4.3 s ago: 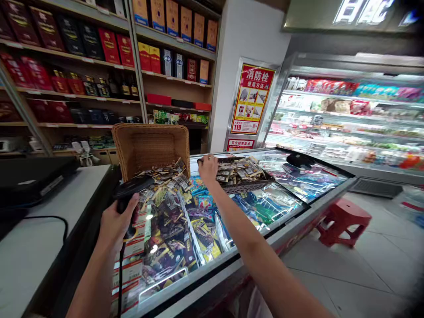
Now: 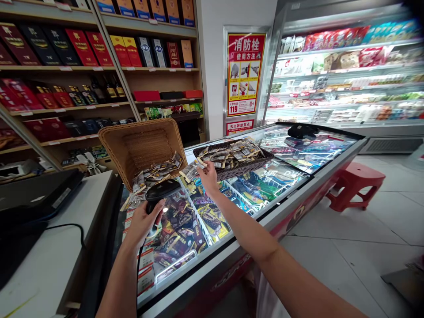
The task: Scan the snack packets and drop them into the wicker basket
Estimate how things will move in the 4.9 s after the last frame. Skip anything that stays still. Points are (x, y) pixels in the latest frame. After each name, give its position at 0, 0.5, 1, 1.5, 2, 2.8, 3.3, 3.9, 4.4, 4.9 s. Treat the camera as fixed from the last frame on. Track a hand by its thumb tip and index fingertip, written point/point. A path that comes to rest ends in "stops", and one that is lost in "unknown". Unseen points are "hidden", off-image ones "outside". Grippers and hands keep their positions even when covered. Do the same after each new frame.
black barcode scanner: (160, 193) (152, 191) (115, 194) (101, 198) (121, 191) (146, 191) (157, 193) (157, 192) (116, 196) (103, 198)
small clear snack packet: hidden hidden hidden hidden (180, 181) (188, 179) (196, 171) (195, 171) (203, 150) hidden
left hand: (166, 203)/(159, 212) (159, 198)/(155, 208) (126, 196)/(125, 204) (111, 197)/(116, 204) (131, 194)/(130, 205) (155, 198)/(150, 207) (166, 203)/(158, 213) (163, 201)/(158, 211) (128, 193)/(127, 202) (113, 196)/(117, 205)
right hand: (198, 167)/(202, 162) (196, 168)/(199, 163) (200, 153)/(204, 145) (160, 172)/(164, 171) (179, 175)/(182, 175) (193, 170)/(193, 172) (202, 164)/(201, 164) (202, 164)/(201, 165) (211, 145)/(215, 145) (162, 177)/(164, 178)

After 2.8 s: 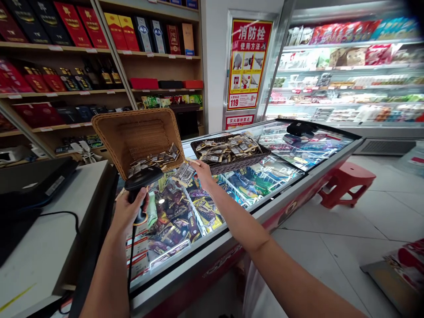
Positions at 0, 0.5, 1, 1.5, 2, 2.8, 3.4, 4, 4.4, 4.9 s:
black barcode scanner: (141, 182) (153, 185) (153, 184) (110, 186) (97, 188) (141, 185) (149, 184) (149, 183) (122, 184) (88, 189)
small clear snack packet: (185, 172) (193, 165) (192, 164) (201, 144) hidden hidden hidden hidden hidden hidden
small clear snack packet: hidden hidden hidden hidden hidden (187, 165) (191, 161) (192, 161) (200, 146) hidden
left hand: (150, 189)/(145, 198) (161, 195)/(153, 204) (158, 193)/(153, 203) (122, 183)/(122, 192) (107, 186)/(111, 195) (149, 192)/(144, 201) (157, 194)/(152, 200) (157, 193)/(149, 200) (133, 184)/(128, 193) (99, 186)/(104, 196)
right hand: (189, 163)/(189, 165) (199, 158)/(197, 158) (199, 158)/(198, 159) (209, 138)/(213, 138) (158, 169)/(160, 170) (197, 158)/(198, 163) (200, 155)/(202, 161) (200, 156)/(202, 159) (209, 146)/(209, 144) (177, 154)/(178, 151)

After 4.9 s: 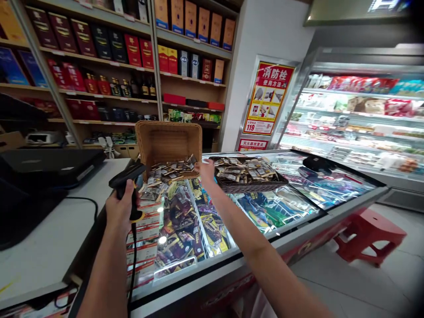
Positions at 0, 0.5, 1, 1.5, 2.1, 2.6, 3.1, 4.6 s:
black barcode scanner: (127, 179) (122, 180) (151, 179) (171, 185) (180, 190) (171, 184) (130, 176) (156, 180)
small clear snack packet: hidden (158, 172) (207, 177) (214, 178) (214, 179) (213, 176) hidden hidden
left hand: (138, 179)/(134, 189) (132, 180)/(132, 189) (159, 184)/(154, 192) (176, 198)/(168, 206) (184, 203)/(172, 211) (178, 195)/(168, 202) (139, 175)/(135, 186) (166, 184)/(159, 195)
right hand: (199, 164)/(201, 161) (156, 179)/(159, 179) (214, 169)/(214, 173) (220, 169)/(219, 170) (223, 169)/(222, 170) (220, 168)/(221, 166) (235, 150)/(238, 151) (216, 169)/(214, 172)

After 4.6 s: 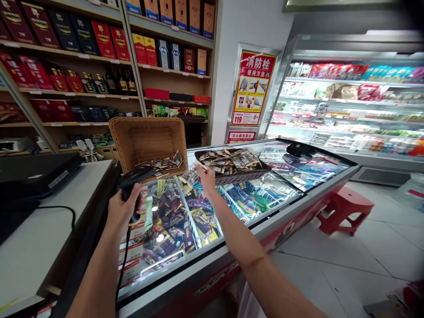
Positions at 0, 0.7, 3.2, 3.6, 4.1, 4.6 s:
black barcode scanner: (133, 182) (164, 188) (156, 189) (162, 191) (140, 181) (118, 180)
left hand: (144, 185)/(139, 197) (169, 197)/(160, 208) (162, 199)/(152, 208) (166, 203)/(154, 212) (150, 186)/(145, 198) (128, 181)/(126, 189)
right hand: (199, 164)/(198, 168) (204, 165)/(203, 169) (194, 166)/(195, 170) (196, 166)/(198, 169) (195, 166)/(197, 167) (222, 140)/(226, 138)

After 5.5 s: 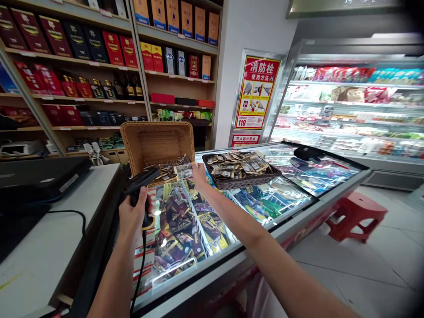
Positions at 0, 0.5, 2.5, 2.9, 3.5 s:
black barcode scanner: (138, 185) (171, 189) (134, 184) (130, 186) (136, 184)
small clear snack packet: (185, 170) (203, 178) hidden hidden hidden
left hand: (148, 186)/(144, 198) (178, 200)/(169, 210) (145, 183)/(142, 196) (140, 186)/(138, 200) (145, 186)/(143, 199)
right hand: (192, 164)/(193, 166) (208, 170)/(208, 171) (222, 148)/(224, 146) (158, 167)/(164, 170) (184, 167)/(185, 168)

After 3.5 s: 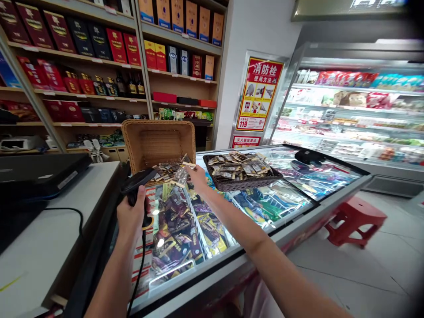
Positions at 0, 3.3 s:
black barcode scanner: (136, 184) (155, 185)
left hand: (146, 185)/(143, 199) (163, 189)/(159, 201)
right hand: (185, 167)/(186, 168) (195, 176)/(195, 177)

